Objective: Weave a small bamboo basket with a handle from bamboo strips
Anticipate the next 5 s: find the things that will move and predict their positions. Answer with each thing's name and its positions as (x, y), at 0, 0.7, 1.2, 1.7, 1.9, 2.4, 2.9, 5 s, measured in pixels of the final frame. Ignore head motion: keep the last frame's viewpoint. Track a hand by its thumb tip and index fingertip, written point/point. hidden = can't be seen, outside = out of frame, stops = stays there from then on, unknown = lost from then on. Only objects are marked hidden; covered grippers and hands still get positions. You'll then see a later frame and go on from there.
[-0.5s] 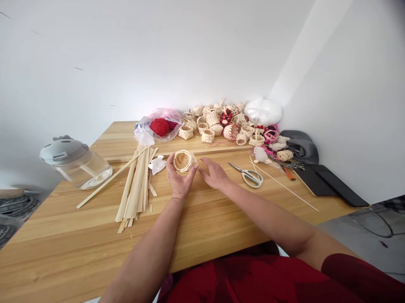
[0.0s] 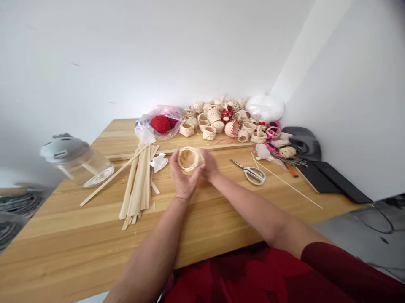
small woven bamboo basket: (189, 160) (212, 171) (208, 169) (203, 166) (204, 166) (211, 170) (210, 171) (97, 176)
left hand: (204, 166)/(179, 151) (227, 187)/(207, 156) (224, 184)/(203, 155) (218, 180)/(197, 154) (218, 180)/(197, 155) (225, 187)/(205, 157) (225, 187)/(205, 157) (123, 181)/(72, 164)
right hand: (193, 160)/(197, 152) (202, 145)/(205, 140) (189, 145)/(189, 140) (188, 134)/(192, 130) (188, 133)/(192, 130) (190, 150)/(188, 143) (191, 138)/(195, 134) (136, 171)/(143, 155)

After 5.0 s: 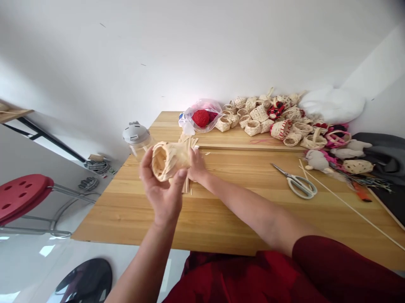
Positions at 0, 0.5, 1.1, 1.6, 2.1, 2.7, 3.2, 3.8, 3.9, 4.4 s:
small woven bamboo basket: (170, 160) (148, 185) (154, 189) (164, 186) (156, 192) (162, 191) stops
crumpled white tissue: (198, 154) (198, 154) (198, 154) (198, 154) (209, 144) (213, 145) (205, 152) (215, 158) (199, 162) (198, 172)
left hand: (187, 168)/(153, 147) (153, 191)/(136, 178) (163, 197)/(143, 180) (172, 194)/(151, 178) (166, 196)/(146, 183) (173, 196)/(154, 181) stops
right hand: (181, 158)/(187, 146) (175, 230)/(166, 224) (196, 179)/(189, 174) (176, 170)/(183, 152) (213, 142)/(212, 142) (219, 145)/(218, 147) (208, 156)/(208, 154) (213, 162)/(212, 162) (200, 166)/(200, 168) (201, 176)/(199, 174)

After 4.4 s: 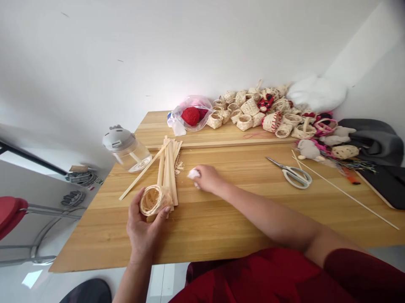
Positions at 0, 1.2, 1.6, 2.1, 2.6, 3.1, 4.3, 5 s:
small woven bamboo basket: (156, 201) (170, 199) (248, 212) (259, 222) (269, 210) (257, 176) stops
crumpled white tissue: (194, 174) (184, 166) stops
long thin bamboo strip: (347, 194) (352, 188) (352, 196) (360, 214) outside (348, 96) (308, 119) (303, 131)
left hand: (169, 205)/(144, 189) (190, 202)/(164, 185) (254, 227)/(242, 193) (266, 238)/(253, 202) (275, 227)/(267, 193) (269, 189)/(251, 164) (267, 193)/(255, 167) (269, 194)/(254, 168)
right hand: (197, 178)/(195, 176) (338, 190)/(336, 190) (357, 214)/(355, 218) (375, 249)/(376, 246) (350, 219)/(344, 221) (273, 149)/(271, 151) (263, 160)/(260, 161) (264, 160)/(260, 162)

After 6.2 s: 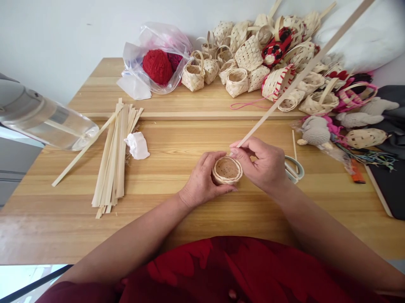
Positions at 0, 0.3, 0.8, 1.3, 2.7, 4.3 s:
long thin bamboo strip: (301, 76) (308, 93) (316, 113) (299, 92) (267, 85) (257, 90)
right hand: (234, 149)/(233, 151) (232, 151)/(234, 156) (231, 153)/(229, 156) (229, 154)/(229, 159) (228, 154)/(227, 160) (261, 148)/(282, 133)

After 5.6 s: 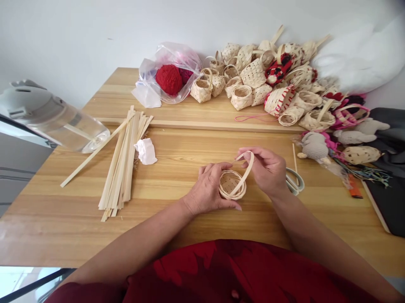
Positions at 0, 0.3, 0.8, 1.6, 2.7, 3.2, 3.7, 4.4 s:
small woven bamboo basket: (232, 185) (231, 184) (229, 182) (226, 179) (220, 173) (220, 173) (219, 172) (224, 176)
long thin bamboo strip: (249, 163) (243, 167) (239, 170) (225, 160) (199, 136) (201, 134) (201, 138) (221, 172)
left hand: (243, 213)/(233, 167) (241, 210)/(233, 166) (241, 207)/(232, 164) (241, 205)/(227, 163) (220, 183)/(222, 158) (220, 183)/(223, 152) (224, 185)/(220, 153) (236, 196)/(224, 160)
right hand: (244, 153)/(239, 150) (237, 160)/(233, 157) (234, 164)/(230, 164) (234, 163)/(228, 161) (234, 169)/(225, 161) (233, 174)/(225, 161) (233, 175)/(223, 160) (239, 196)/(229, 185)

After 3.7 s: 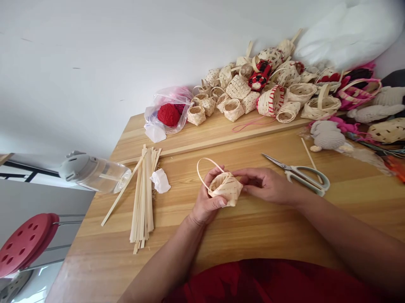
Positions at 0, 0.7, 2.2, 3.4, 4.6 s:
small woven bamboo basket: (225, 189) (231, 192) (195, 177) (170, 200) (165, 194)
long thin bamboo strip: (201, 161) (227, 189) (166, 160) (131, 192) (130, 181)
white-handled scissors: (301, 175) (301, 175) (253, 180) (204, 195) (214, 209)
left hand: (228, 203)/(222, 169) (247, 211)/(227, 175) (198, 196)/(187, 162) (167, 223)/(165, 185) (162, 207)/(163, 179)
right hand: (241, 188)/(227, 175) (243, 212)/(230, 203) (249, 180)/(246, 191) (199, 187)/(202, 214) (211, 211)/(223, 217)

